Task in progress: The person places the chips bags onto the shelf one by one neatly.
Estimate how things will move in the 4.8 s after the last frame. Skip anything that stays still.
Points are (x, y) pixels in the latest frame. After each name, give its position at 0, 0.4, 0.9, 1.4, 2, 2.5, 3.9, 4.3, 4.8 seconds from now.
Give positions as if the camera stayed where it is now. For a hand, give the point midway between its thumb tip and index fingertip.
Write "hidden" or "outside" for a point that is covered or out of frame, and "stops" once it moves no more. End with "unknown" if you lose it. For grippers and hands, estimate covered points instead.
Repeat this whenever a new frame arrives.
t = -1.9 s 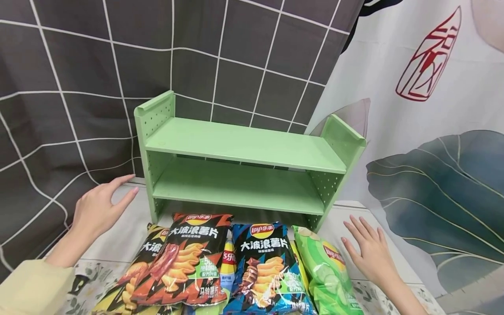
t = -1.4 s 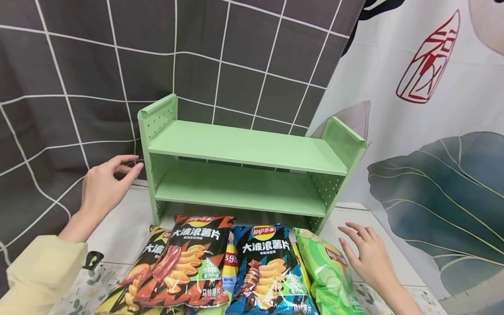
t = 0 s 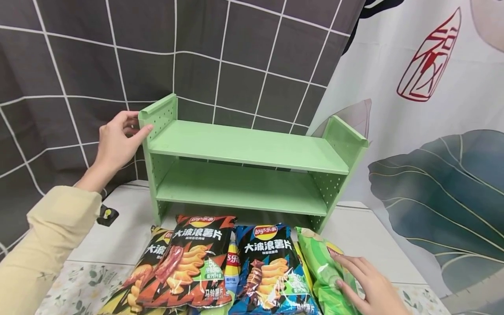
green Lay's chips bag: (328, 272) (328, 272) (328, 272) (328, 271) (327, 271) (327, 271) (323, 247) (307, 224) (283, 202)
right hand: (336, 271) (333, 292) (332, 303) (329, 302) (327, 308) (329, 298) (344, 276) (331, 246) (313, 218)

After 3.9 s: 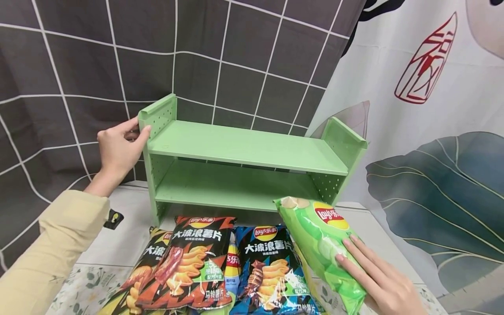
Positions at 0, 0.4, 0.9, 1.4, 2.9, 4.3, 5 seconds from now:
green Lay's chips bag: (324, 247) (308, 224) (285, 203) (274, 176) (227, 142) (205, 130) (196, 128)
right hand: (345, 276) (333, 247) (316, 218) (306, 193) (237, 144) (218, 147) (208, 144)

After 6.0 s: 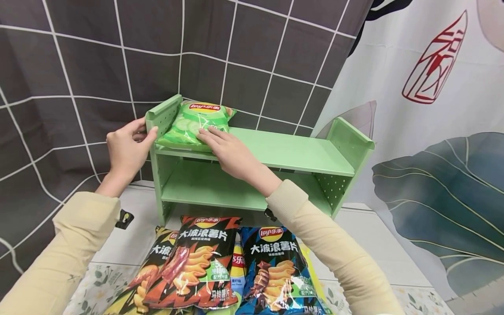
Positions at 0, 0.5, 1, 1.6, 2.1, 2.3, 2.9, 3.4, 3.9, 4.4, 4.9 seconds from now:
blue and black wavy chips bag: (277, 271) (277, 271) (277, 271) (277, 271) (277, 271) (277, 271) (271, 264) (270, 263) (271, 261) (272, 258) (272, 250)
right hand: (210, 142) (207, 148) (224, 170) (250, 223) (263, 267) (264, 286) (265, 287) (268, 289) (269, 282) (271, 267) (282, 254)

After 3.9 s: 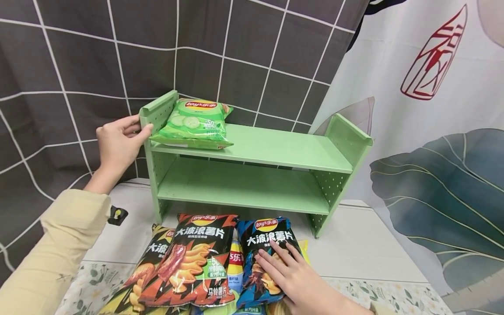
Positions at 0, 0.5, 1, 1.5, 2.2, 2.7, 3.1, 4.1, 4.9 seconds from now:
blue and black wavy chips bag: (268, 260) (269, 257) (269, 249) (271, 248) (277, 245) (287, 232) (292, 220) (289, 165) (280, 149)
right hand: (267, 280) (269, 265) (280, 253) (281, 260) (291, 256) (304, 248) (313, 243) (305, 180) (284, 162)

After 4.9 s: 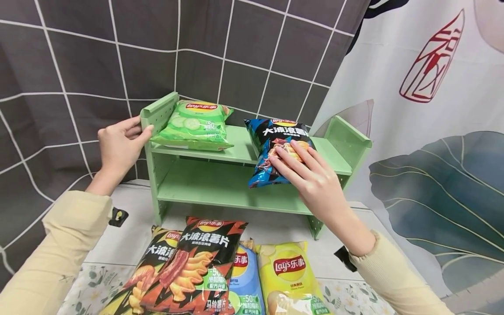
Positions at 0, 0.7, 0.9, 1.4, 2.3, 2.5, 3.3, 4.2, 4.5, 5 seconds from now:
blue and black wavy chips bag: (281, 151) (276, 146) (274, 144) (269, 139) (260, 134) stops
right hand: (284, 163) (289, 158) (285, 158) (278, 154) (266, 149) (264, 149) (259, 150) (254, 165) (239, 193) (216, 245)

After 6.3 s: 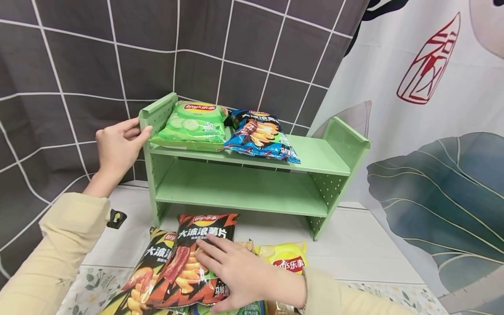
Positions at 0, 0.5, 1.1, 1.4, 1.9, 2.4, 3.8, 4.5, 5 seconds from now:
red and black wavy chips bag: (194, 261) (194, 260) (194, 258) (195, 255) (196, 251) (202, 242) (245, 189) (291, 163) (329, 150)
right hand: (203, 283) (199, 278) (201, 270) (205, 258) (213, 247) (220, 241) (292, 192) (346, 170) (384, 157)

